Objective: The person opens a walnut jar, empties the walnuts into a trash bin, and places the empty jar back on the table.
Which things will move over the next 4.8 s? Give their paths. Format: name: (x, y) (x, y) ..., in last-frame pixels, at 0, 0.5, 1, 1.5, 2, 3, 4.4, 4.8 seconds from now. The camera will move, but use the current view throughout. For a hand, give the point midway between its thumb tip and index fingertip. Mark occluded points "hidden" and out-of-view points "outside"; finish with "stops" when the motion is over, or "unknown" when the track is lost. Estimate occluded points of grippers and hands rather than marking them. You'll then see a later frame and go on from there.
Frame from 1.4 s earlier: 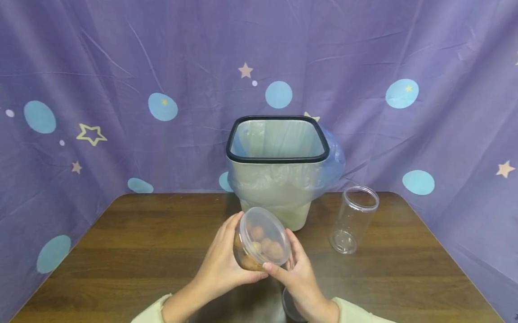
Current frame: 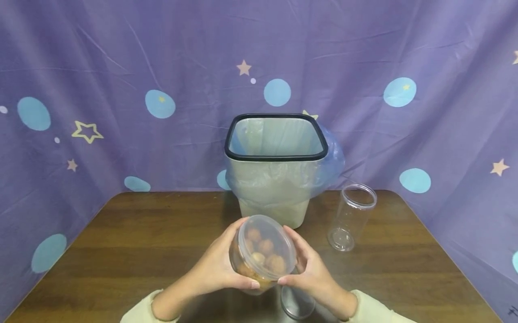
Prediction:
wide clear plastic jar: (260, 257) (259, 261) (259, 264) (255, 253) (257, 244) (259, 246) (259, 259) (258, 259)
bunch of walnuts: (260, 257) (259, 264) (260, 267) (256, 255) (258, 246) (260, 249) (259, 261) (258, 263)

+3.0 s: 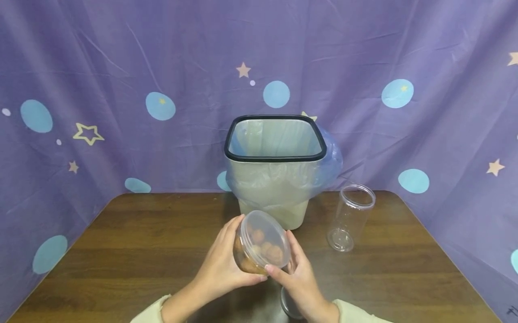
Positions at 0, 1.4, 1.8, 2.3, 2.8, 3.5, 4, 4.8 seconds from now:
wide clear plastic jar: (259, 246) (259, 259) (258, 259) (254, 259) (250, 257) (241, 251) (240, 246) (241, 242)
large translucent plastic lid: (265, 240) (266, 249) (266, 250) (277, 241) (294, 234) (295, 241) (291, 246) (267, 262)
bunch of walnuts: (260, 249) (259, 261) (258, 263) (255, 261) (251, 259) (241, 254) (240, 251) (240, 247)
left hand: (249, 245) (247, 251) (246, 253) (243, 250) (239, 249) (226, 244) (223, 240) (223, 235)
right hand: (273, 246) (276, 250) (278, 250) (288, 243) (304, 239) (303, 242) (297, 243) (288, 243)

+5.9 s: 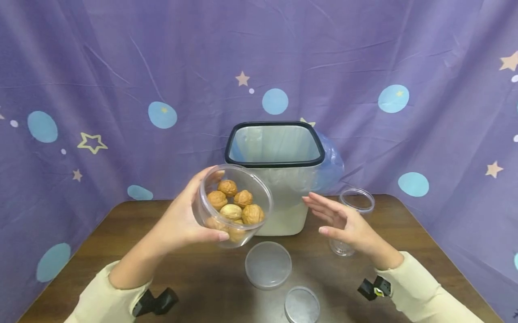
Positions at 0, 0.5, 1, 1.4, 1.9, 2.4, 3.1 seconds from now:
wide clear plastic jar: (232, 205) (230, 187) (219, 167) (209, 147) (202, 129) (206, 125) (217, 115)
bunch of walnuts: (234, 211) (233, 191) (222, 171) (212, 152) (204, 134) (207, 131) (217, 124)
left hand: (217, 201) (216, 181) (205, 159) (196, 138) (189, 121) (194, 119) (209, 113)
right hand: (308, 212) (316, 165) (316, 138) (308, 136) stops

